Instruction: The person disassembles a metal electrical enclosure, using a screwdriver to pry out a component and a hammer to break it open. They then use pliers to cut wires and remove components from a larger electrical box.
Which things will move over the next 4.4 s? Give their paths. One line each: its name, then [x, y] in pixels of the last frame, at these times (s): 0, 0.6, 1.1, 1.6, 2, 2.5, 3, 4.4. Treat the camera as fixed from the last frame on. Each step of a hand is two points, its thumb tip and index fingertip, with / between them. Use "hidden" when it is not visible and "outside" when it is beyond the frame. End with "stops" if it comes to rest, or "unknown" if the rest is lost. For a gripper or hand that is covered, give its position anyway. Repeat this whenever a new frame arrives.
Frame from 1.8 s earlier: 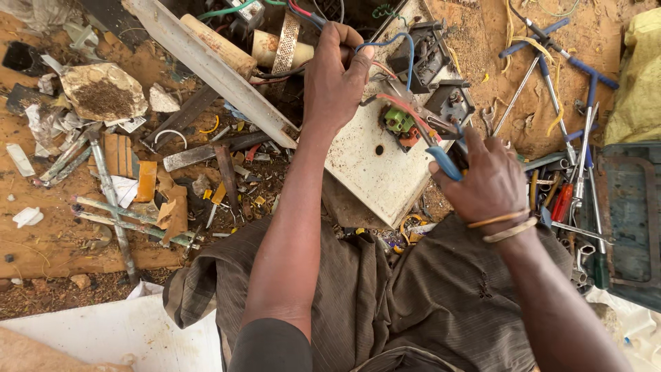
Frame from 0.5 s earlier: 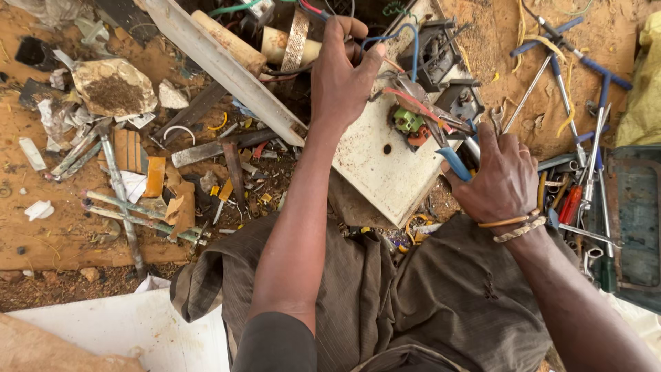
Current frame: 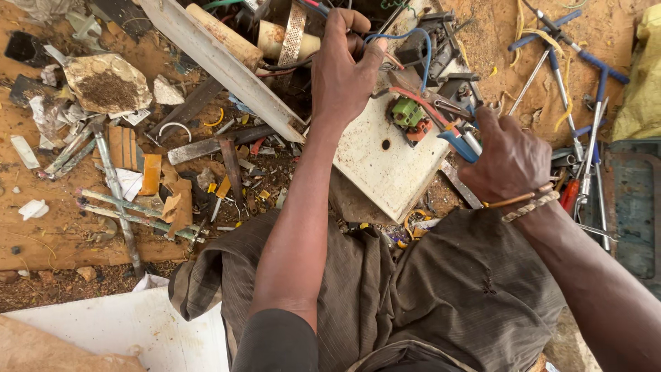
blue-handled cutting pliers: [450, 128] [445, 127] [453, 116] [478, 183] [476, 178] [462, 172] [465, 167] [443, 157]
bunch of blue, red and black wires: [401, 57] [242, 50] [227, 79] [198, 66] [371, 114] stops
metal electrical enclosure with hinged door: [336, 77] [336, 77] [336, 77] [336, 77] [336, 77] [336, 77] [336, 58] [321, 42]
left hand: [382, 43]/[365, 28] [314, 16]/[307, 6] [225, 5]/[243, 15] [156, 30]/[207, 19] outside [282, 43]/[262, 28] [358, 64]/[342, 36] [384, 205]/[383, 185]
right hand: [464, 154]/[481, 118] [450, 158]/[481, 128] [455, 156]/[495, 118] [455, 214]/[473, 197] [453, 205]/[463, 184] [440, 201]/[446, 190] [441, 193]/[450, 183] [426, 179]/[439, 169]

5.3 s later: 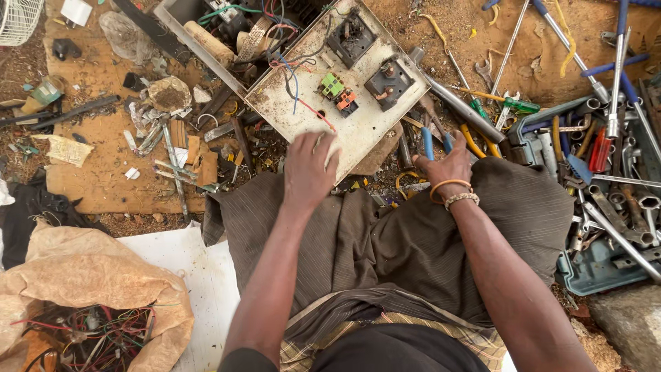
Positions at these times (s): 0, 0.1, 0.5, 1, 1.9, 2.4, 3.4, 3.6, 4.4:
blue-handled cutting pliers: [433, 136] [430, 139] [430, 140] [417, 153] stops
metal-handled hammer: [462, 105] [462, 105] [462, 105] [462, 105] [464, 92] [430, 120] [590, 115] [417, 145] [567, 114]
bunch of blue, red and black wires: [295, 85] [295, 85] [174, 46] [185, 56] [180, 65] [183, 83] [178, 85] stops
left hand: [340, 150]/[333, 134] [343, 137]/[340, 110] [252, 54]/[220, 10] [256, 59]/[215, 33] [251, 64]/[226, 43] [254, 59]/[231, 40] [250, 64]/[231, 45] [248, 61]/[229, 39] [247, 73]/[232, 52]
right hand: [414, 160]/[460, 132] [410, 163]/[453, 135] [411, 169]/[449, 137] [426, 145]/[453, 121] [453, 105]/[452, 106] [432, 126]/[427, 145] [597, 116]/[549, 117] [424, 150]/[409, 167] [564, 135]/[520, 147]

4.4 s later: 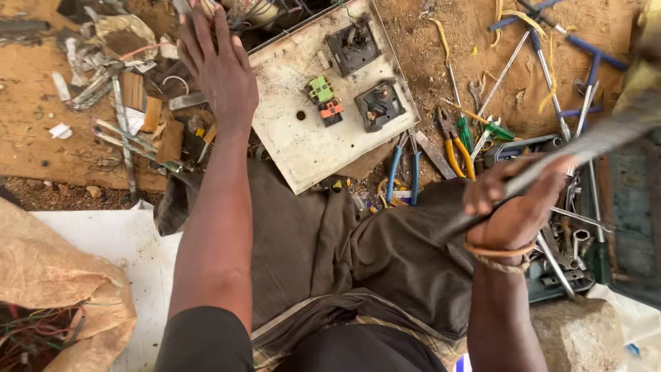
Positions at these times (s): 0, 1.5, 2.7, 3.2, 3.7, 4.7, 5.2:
metal-handled hammer: [568, 160] [590, 166] [440, 150] [422, 163] [451, 142] [442, 143] [420, 153]
bunch of blue, red and black wires: [150, 36] [149, 37] [134, 30] [141, 24] [152, 15] [178, 31] [178, 31]
left hand: [235, 36]/[218, 5] [225, 29]/outside [239, 25]/outside [237, 29]/outside [239, 27]/outside [324, 84]/[328, 85] [360, 101]/[361, 86]
right hand: [553, 176]/[510, 178] [597, 181]/[552, 174] [433, 168]/[424, 183] [424, 175]/[412, 190] [428, 159]/[411, 173] [444, 136]/[429, 155] [413, 135]/[409, 153]

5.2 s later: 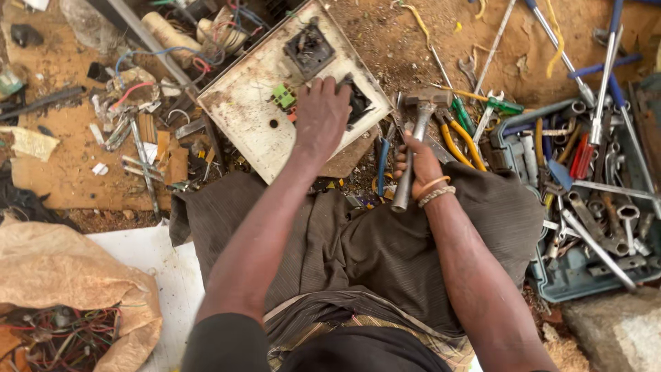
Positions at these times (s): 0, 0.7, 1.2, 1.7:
metal-handled hammer: [415, 143] [405, 152] stops
green-handled screwdriver with yellow shaft: [485, 99] [485, 99] [477, 99] [432, 107]
left hand: [341, 101]/[340, 87] [339, 104]/[333, 86] [307, 104]/[286, 76] [313, 103]/[293, 76]
right hand: [403, 126]/[402, 145] [400, 132]/[419, 118] [493, 108]/[491, 92] [452, 119]/[452, 104]

